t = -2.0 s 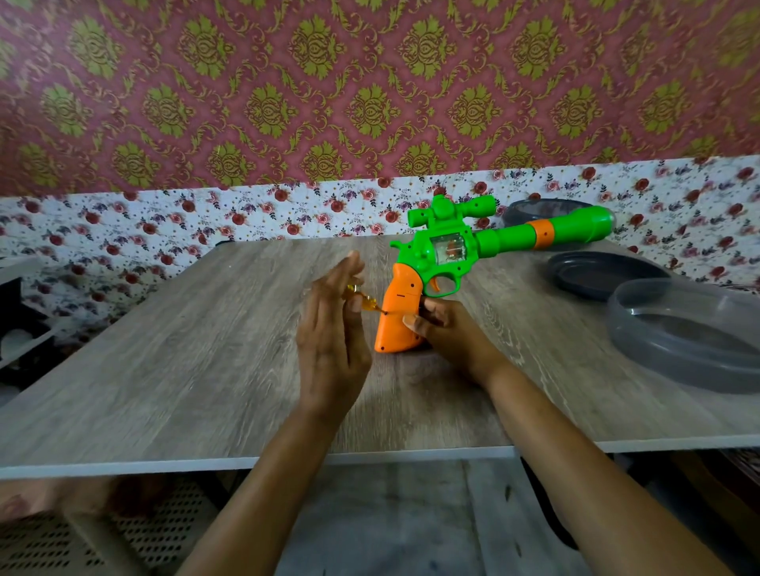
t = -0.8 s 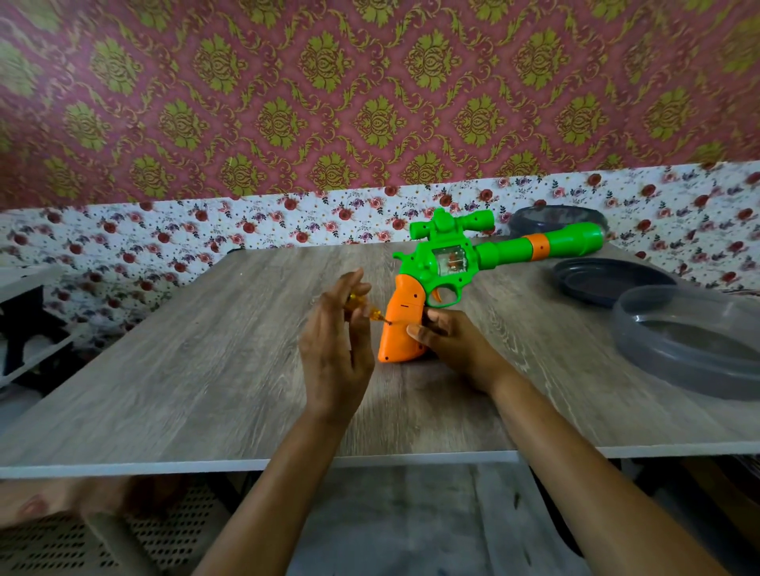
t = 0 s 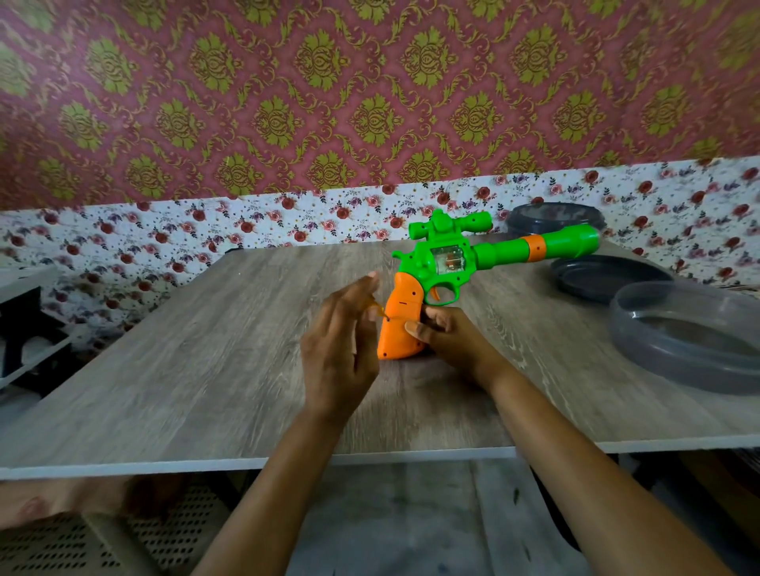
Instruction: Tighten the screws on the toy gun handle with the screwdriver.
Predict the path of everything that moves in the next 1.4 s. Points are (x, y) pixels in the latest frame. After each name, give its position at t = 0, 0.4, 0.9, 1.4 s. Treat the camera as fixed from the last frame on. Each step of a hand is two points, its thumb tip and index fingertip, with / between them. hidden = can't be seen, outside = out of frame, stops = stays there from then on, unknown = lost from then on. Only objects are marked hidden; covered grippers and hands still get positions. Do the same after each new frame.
green and orange toy gun: (464, 257) (461, 261) (437, 262) (380, 269)
small yellow screwdriver: (375, 309) (278, 274) (250, 304) (252, 315)
left hand: (370, 304)/(370, 272) (280, 285)/(271, 283) (245, 316)/(242, 315) (249, 323)/(242, 322)
right hand: (408, 326)/(398, 312) (404, 323)/(396, 310) (387, 322)/(380, 316) (346, 329)/(353, 327)

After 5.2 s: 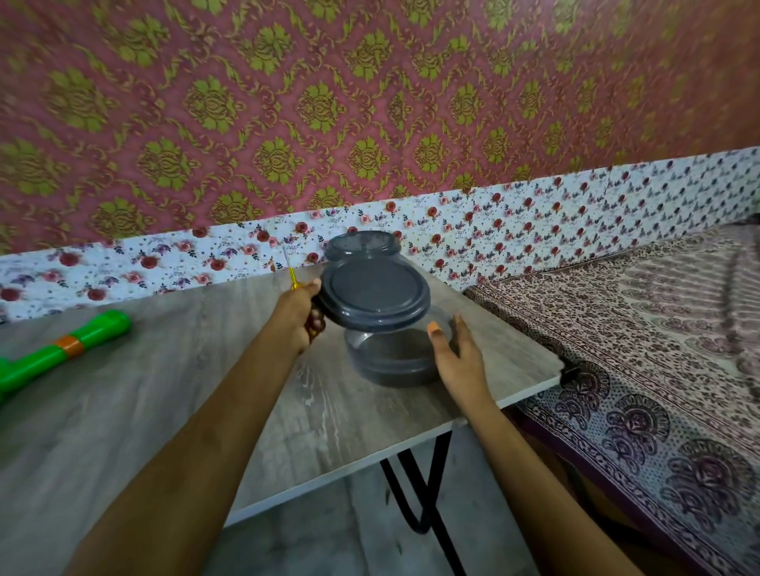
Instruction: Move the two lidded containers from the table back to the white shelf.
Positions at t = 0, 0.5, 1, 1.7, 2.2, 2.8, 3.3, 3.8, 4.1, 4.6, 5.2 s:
small yellow screwdriver: (292, 277) (313, 305) (327, 304) (315, 318) (317, 325) (188, 326) (177, 302) (167, 242) (193, 239) (215, 247) (171, 239)
dark grey round lid: (374, 291) (383, 319) (388, 324) (387, 327) (384, 327) (255, 317) (234, 293) (233, 245) (254, 245) (270, 252) (233, 244)
translucent grey round container base: (398, 352) (389, 365) (389, 368) (387, 370) (385, 371) (260, 361) (238, 329) (229, 279) (250, 277) (269, 277) (235, 272)
grey round lidded container: (362, 246) (362, 246) (362, 246) (362, 246) (362, 246) (362, 246) (362, 246) (362, 246) (362, 246) (363, 248) (345, 244)
left hand: (318, 285)/(323, 290) (342, 308)/(332, 322) (353, 314)/(341, 325) (354, 325)/(349, 332) (353, 321)/(343, 336) (221, 315)/(227, 331) (202, 292)/(205, 304) (195, 230)/(195, 251) (222, 232)/(215, 250) (242, 244)/(234, 257) (201, 234)/(192, 250)
right hand: (429, 324)/(454, 309) (444, 317)/(445, 313) (428, 317)/(431, 327) (426, 321)/(427, 326) (424, 318)/(421, 324) (289, 296)/(288, 309) (285, 282)/(283, 282) (313, 236)/(321, 246) (349, 239)/(356, 251) (361, 238)/(374, 267) (344, 230)/(370, 256)

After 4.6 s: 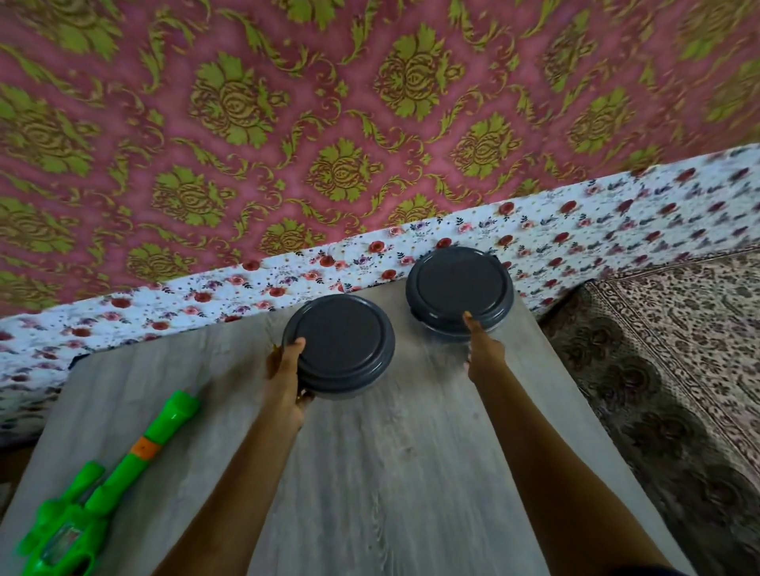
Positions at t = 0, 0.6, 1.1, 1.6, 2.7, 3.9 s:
small yellow screwdriver: (273, 343) (220, 354) outside outside outside outside
dark grey round lid: (340, 338) (285, 348) outside outside outside outside
translucent grey round container base: (341, 385) (294, 400) outside outside outside outside
grey round lidded container: (460, 292) (436, 294) (179, 378) outside outside outside
left hand: (306, 341)/(297, 344) (253, 350)/(246, 352) outside outside outside outside
right hand: (462, 310)/(473, 335) (441, 313)/(471, 331) (156, 420)/(189, 421) outside outside outside

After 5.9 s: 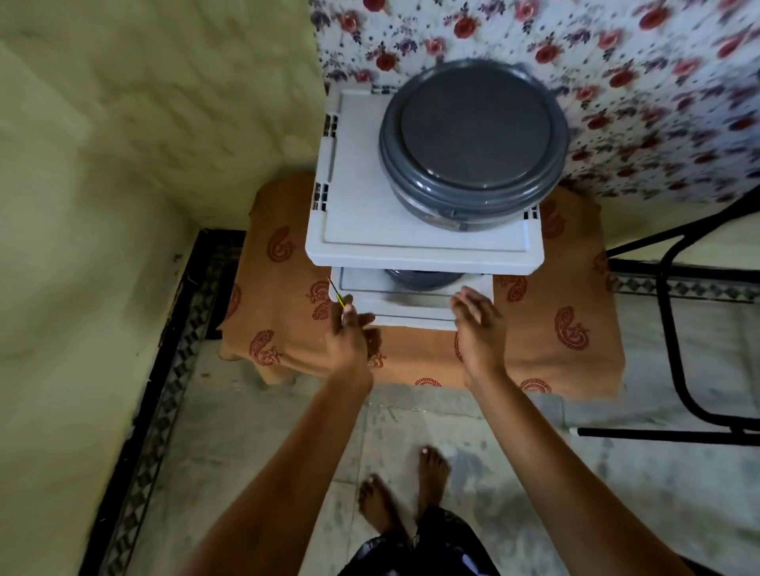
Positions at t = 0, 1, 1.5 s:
small yellow screwdriver: (341, 300) (345, 168) (344, 164)
grey round lidded container: (473, 143) (460, 150) (451, 151)
left hand: (348, 302)/(354, 292) (334, 186)/(335, 182) (344, 179)/(337, 179)
right hand: (454, 299)/(456, 289) (425, 177)/(458, 153) (414, 182)/(451, 154)

